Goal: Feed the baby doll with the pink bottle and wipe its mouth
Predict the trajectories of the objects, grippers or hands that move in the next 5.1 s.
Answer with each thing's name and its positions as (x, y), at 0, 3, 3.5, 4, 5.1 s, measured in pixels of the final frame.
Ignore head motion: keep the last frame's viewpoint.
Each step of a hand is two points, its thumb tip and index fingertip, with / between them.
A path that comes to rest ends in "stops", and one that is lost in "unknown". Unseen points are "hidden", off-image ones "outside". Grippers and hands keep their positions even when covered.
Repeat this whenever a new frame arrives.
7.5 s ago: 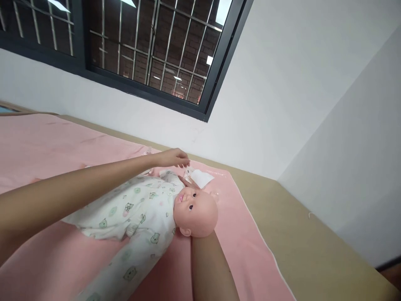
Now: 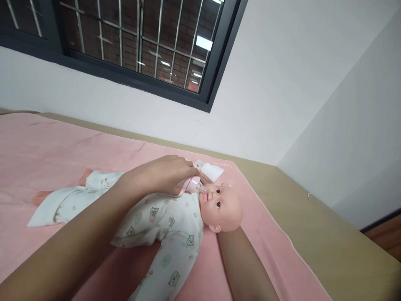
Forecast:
baby doll in white printed pajamas: hidden (157, 217) (162, 219) (167, 220) (168, 217)
pink baby bottle: (190, 184) (160, 158) stops
white tissue: (212, 171) (212, 171) (212, 171) (212, 171) (208, 189)
left hand: (179, 184)/(197, 180) (224, 196)/(220, 199) unknown

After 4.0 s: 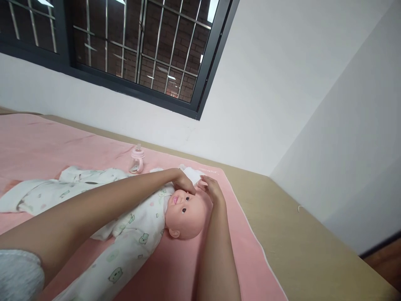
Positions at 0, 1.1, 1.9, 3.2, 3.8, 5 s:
baby doll in white printed pajamas: (135, 219) (123, 210) stops
white tissue: (193, 176) (174, 187) (174, 185) (174, 193) (172, 196) (177, 195)
left hand: (194, 195)/(195, 197) (169, 164)/(177, 166) (163, 171)/(162, 175) (167, 185)/(165, 189) (165, 189)/(165, 192) (171, 185)/(169, 189)
right hand: (203, 177)/(201, 176) (169, 171)/(162, 159) (167, 159)/(170, 139) (176, 189)/(177, 183) (180, 182)/(181, 177) (184, 181)/(180, 179)

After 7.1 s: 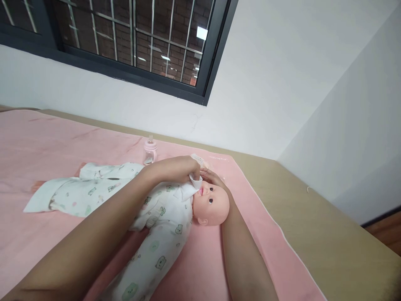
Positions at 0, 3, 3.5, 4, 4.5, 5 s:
white tissue: (192, 186) (197, 168) (193, 160) (217, 160) (213, 156) (205, 159)
left hand: (182, 177)/(190, 184) (186, 163)/(195, 171) (181, 151)/(189, 155) (163, 142)/(166, 142) (150, 146)/(151, 148) (154, 148)/(144, 154)

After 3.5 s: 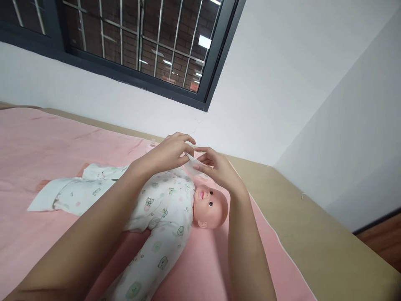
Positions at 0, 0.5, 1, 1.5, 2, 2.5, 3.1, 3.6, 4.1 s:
pink baby bottle: (153, 145) (153, 145) (153, 145) (153, 145) (153, 145) (153, 145) (152, 154) (167, 152) (186, 148)
white tissue: (195, 164) (217, 164) (212, 160) (204, 163) (202, 167) stops
left hand: (184, 155)/(192, 159) (167, 147)/(170, 146) (154, 150)/(154, 152) (157, 151)/(148, 158) (159, 152)/(153, 157) (160, 141)/(146, 125) (152, 152)/(148, 133) unknown
right hand: (196, 163)/(194, 150) (225, 160)/(229, 152) (218, 155)/(215, 155) (210, 160)/(209, 157) (213, 167)/(210, 165) (225, 174)/(229, 174) (217, 178)/(224, 177) (217, 186)/(225, 176) unknown

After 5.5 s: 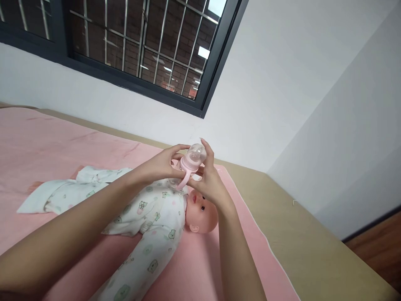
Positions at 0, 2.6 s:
pink baby bottle: (187, 168) (222, 182)
clear bottle cap: (197, 154) (227, 175)
left hand: (189, 175)/(194, 148) (210, 229)/(223, 223)
right hand: (179, 178)/(201, 138) (221, 186)/(229, 170)

